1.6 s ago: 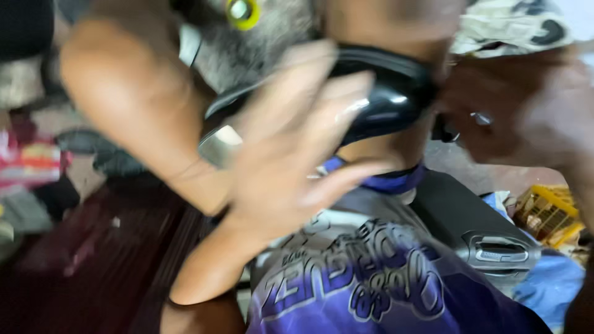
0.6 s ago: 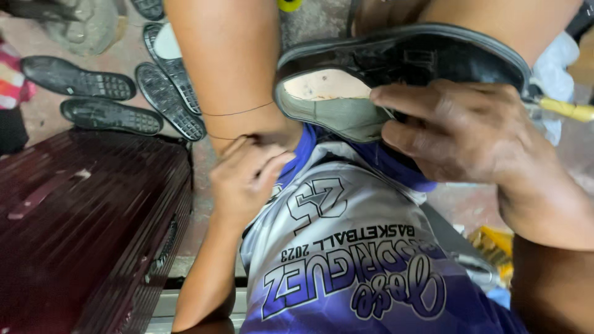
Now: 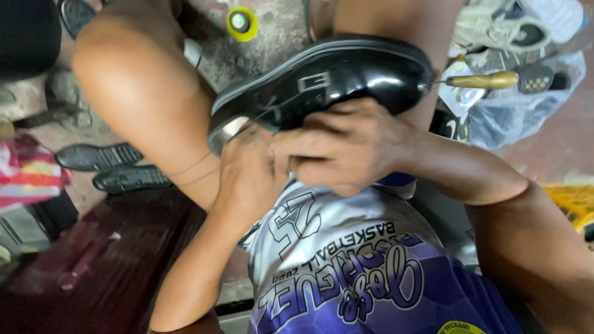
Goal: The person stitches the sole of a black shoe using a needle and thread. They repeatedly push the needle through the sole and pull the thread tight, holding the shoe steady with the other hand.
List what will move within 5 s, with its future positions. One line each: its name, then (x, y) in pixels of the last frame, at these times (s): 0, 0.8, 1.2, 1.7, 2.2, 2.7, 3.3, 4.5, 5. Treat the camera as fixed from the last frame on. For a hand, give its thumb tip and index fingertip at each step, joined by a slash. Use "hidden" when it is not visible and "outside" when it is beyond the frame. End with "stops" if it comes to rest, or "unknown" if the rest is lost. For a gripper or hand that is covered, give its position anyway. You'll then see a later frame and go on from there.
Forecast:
black leather shoe: (316, 91) (304, 113) (293, 121) (283, 127) (279, 125) (279, 118) (325, 116) (315, 102) (314, 106)
wooden-handled stitching awl: (478, 82) (438, 91) (422, 100) (426, 111) (419, 102) (444, 95) (491, 114) (461, 135) (442, 132)
black thread: (193, 169) hidden hidden hidden (170, 182) (409, 93) (402, 106) (428, 148) (409, 95)
left hand: (286, 144)/(292, 136) (303, 150)/(320, 123) (284, 162)/(293, 125) (262, 163)/(267, 128) (265, 164)/(268, 135) (262, 161)/(266, 140) (259, 165)/(253, 145) (426, 148)/(495, 66) (438, 160)/(468, 59)
right hand: (310, 166)/(309, 164) (447, 101)/(452, 90) (431, 110)/(442, 101) (433, 122)/(431, 114) (403, 118)/(422, 80) (407, 122)/(472, 92) (452, 128)/(506, 116) (407, 147)/(417, 134) (510, 58)/(505, 53)

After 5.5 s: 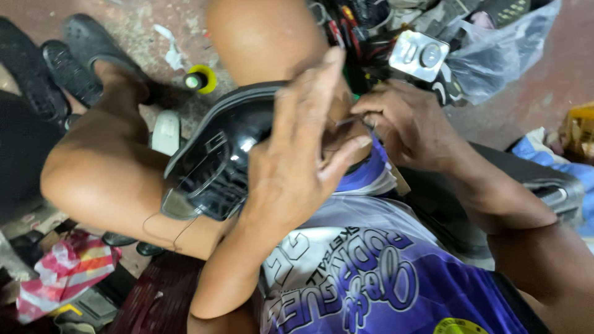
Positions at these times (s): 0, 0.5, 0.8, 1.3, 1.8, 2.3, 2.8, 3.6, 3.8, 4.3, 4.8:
black leather shoe: (227, 148) (232, 144) (232, 144) (232, 144) (232, 144) (232, 144) (232, 144) (221, 145) (214, 156) (236, 152) (236, 150)
wooden-handled stitching awl: (364, 119) (402, 58) (411, 54) (380, 108) (367, 108) (373, 105) (387, 103) (325, 92) (321, 101) (371, 121) (377, 90)
black thread: (348, 125) (334, 114) (333, 110) (337, 107) (337, 106) (337, 106) (334, 94) (137, 247) (137, 251) (151, 245) (337, 102)
left hand: (371, 143)/(330, 61) (206, 221)/(159, 214) (197, 236)/(189, 240) (134, 256)/(160, 264) (152, 248)/(167, 237) (158, 237)/(170, 228) (167, 223)/(165, 220) (98, 279)/(97, 265) (210, 212)/(200, 208) (208, 197)/(209, 204) (149, 225)/(162, 228)
right hand: (384, 116)/(366, 108) (406, 56)/(394, 36) (405, 40)/(408, 43) (368, 105)/(375, 106) (362, 105)/(370, 103) (363, 105)/(368, 101) (380, 127)/(375, 75) (304, 137)/(313, 51) (302, 144)/(308, 50) (356, 158)/(343, 61) (345, 102)/(353, 102)

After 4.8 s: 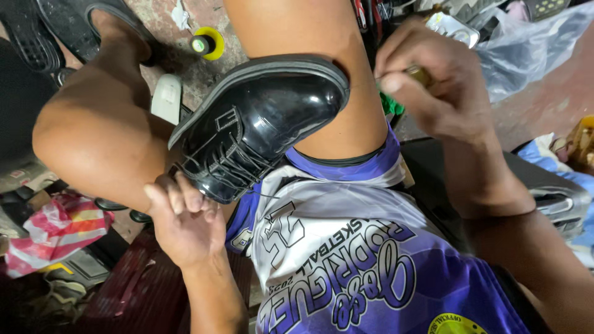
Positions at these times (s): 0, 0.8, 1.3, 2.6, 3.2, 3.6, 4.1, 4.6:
black leather shoe: (255, 122) (231, 124) (250, 124) (240, 123) (232, 125) (227, 126) (255, 126) (231, 139)
wooden-handled stitching awl: (416, 76) (336, 31) (392, 37) (342, 96) (335, 93) hidden hidden hidden
black thread: (364, 83) (132, 217) hidden (135, 203) (135, 203) (135, 203) (161, 207) (179, 210)
left hand: (159, 190)/(172, 194) (212, 183)/(191, 208) (134, 199)/(118, 200) (322, 140)/(288, 75) (318, 139)/(289, 80) (318, 142)/(292, 84) (164, 191)/(75, 161) (154, 231)/(145, 235)
right hand: (380, 84)/(387, 85) (300, 47)/(337, 76) outside/(379, 33) (388, 99)/(344, 90) (374, 83)/(345, 81) (360, 108)/(341, 96) (360, 92)/(361, 79) (280, 170)/(255, 156)

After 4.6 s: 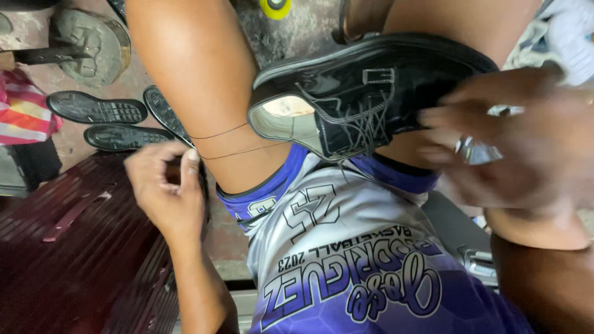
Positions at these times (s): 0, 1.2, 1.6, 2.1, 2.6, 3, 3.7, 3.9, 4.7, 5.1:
black leather shoe: (371, 93) (356, 98) (333, 97) (332, 125) (319, 127) (311, 129) (326, 123) (332, 117) (327, 118) (351, 116)
wooden-handled stitching awl: hidden (515, 121) (515, 121) (473, 134) (461, 127) (457, 128) (460, 136) (463, 132) (515, 134) (536, 134)
black thread: (227, 144) (207, 147) (214, 148) (201, 151) (188, 155) (191, 152) (198, 146) (202, 144) (450, 125) (450, 125)
left hand: (195, 155)/(185, 154) (303, 153)/(293, 151) (327, 169)/(329, 147) (314, 164)/(325, 141) (301, 166)/(318, 134) (283, 164)/(298, 142) (306, 159)/(312, 141) (309, 148)/(315, 127) (299, 143)/(305, 130) (277, 157)/(275, 141)
right hand: (426, 138)/(435, 115) (325, 179)/(317, 172) (388, 170)/(378, 143) (484, 142)/(491, 129) (477, 133)/(481, 121) (477, 134)/(480, 122) (476, 143)/(484, 122) (470, 141)/(484, 115) (460, 144)/(529, 125) (495, 146)/(556, 146)

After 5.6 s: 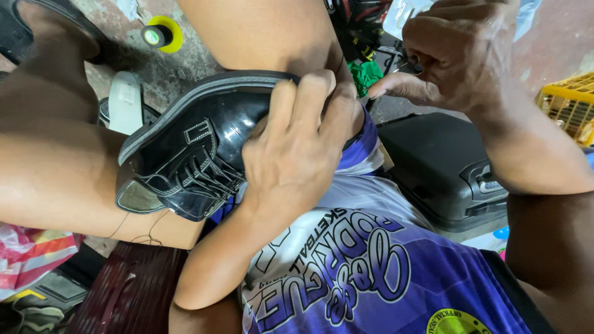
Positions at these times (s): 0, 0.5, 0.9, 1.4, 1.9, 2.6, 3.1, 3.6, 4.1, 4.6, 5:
black leather shoe: (213, 141) (185, 148) (204, 141) (197, 143) (202, 142) (203, 143) (197, 149) (202, 141) (213, 131) (215, 128) (214, 134)
wooden-handled stitching awl: (408, 63) (360, 97) (413, 93) (360, 114) (376, 99) (398, 77) (346, 77) (348, 79) (350, 84) (345, 79) (336, 83)
black thread: (144, 227) (135, 229) (142, 230) (126, 238) (166, 214) (324, 99) (117, 221) (115, 217) (122, 214) (129, 212) (119, 228)
left hand: (350, 111)/(349, 86) (298, 90)/(286, 70) (342, 124)/(339, 38) (314, 124)/(261, 67) (350, 144)/(311, 42) (178, 217)/(164, 201) (171, 206)/(165, 202) (179, 203)/(169, 195) (189, 194)/(180, 199) (82, 251)/(66, 255) (199, 185)/(194, 178)
right hand: (373, 104)/(442, 66) (331, 114)/(337, 93) (373, 107)/(384, 100) (324, 128)/(325, 117) outside (411, 80)/(407, 37) (327, 93)/(338, 49) (328, 93)/(339, 54) (321, 119)/(331, 58) (313, 109)/(323, 55) (310, 116)/(321, 63)

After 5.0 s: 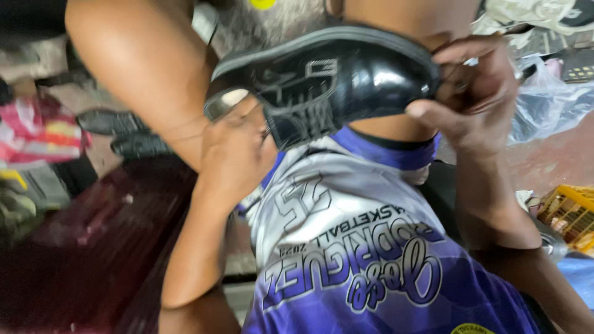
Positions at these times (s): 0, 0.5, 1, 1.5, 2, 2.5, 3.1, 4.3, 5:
black leather shoe: (323, 83) (324, 92) (319, 97) (319, 85) (358, 65) (318, 81) (304, 100) (285, 108) (273, 109)
wooden-handled stitching awl: (459, 85) (485, 125) (494, 112) (451, 82) (508, 23) (498, 25) (536, 79) (415, 109) (385, 109)
black thread: (181, 137) (184, 133) (198, 132) (205, 122) (215, 107) (221, 106) (422, 97) (209, 143) (209, 143)
left hand: (270, 131)/(269, 122) (293, 119)/(292, 114) (292, 137)/(294, 115) (294, 129)/(300, 116) (376, 138)/(357, 73) (425, 117)/(396, 31) (140, 131)/(126, 139) (390, 146)/(399, 79) (364, 143)/(370, 86)
right hand: (413, 108)/(447, 62) (437, 151)/(465, 65) (451, 113)/(458, 114) (427, 60)/(440, 90) (483, 34)/(490, 74) (460, 25)/(467, 66) (573, 52)/(523, 56) (446, 121)/(427, 102) (422, 114)/(396, 103)

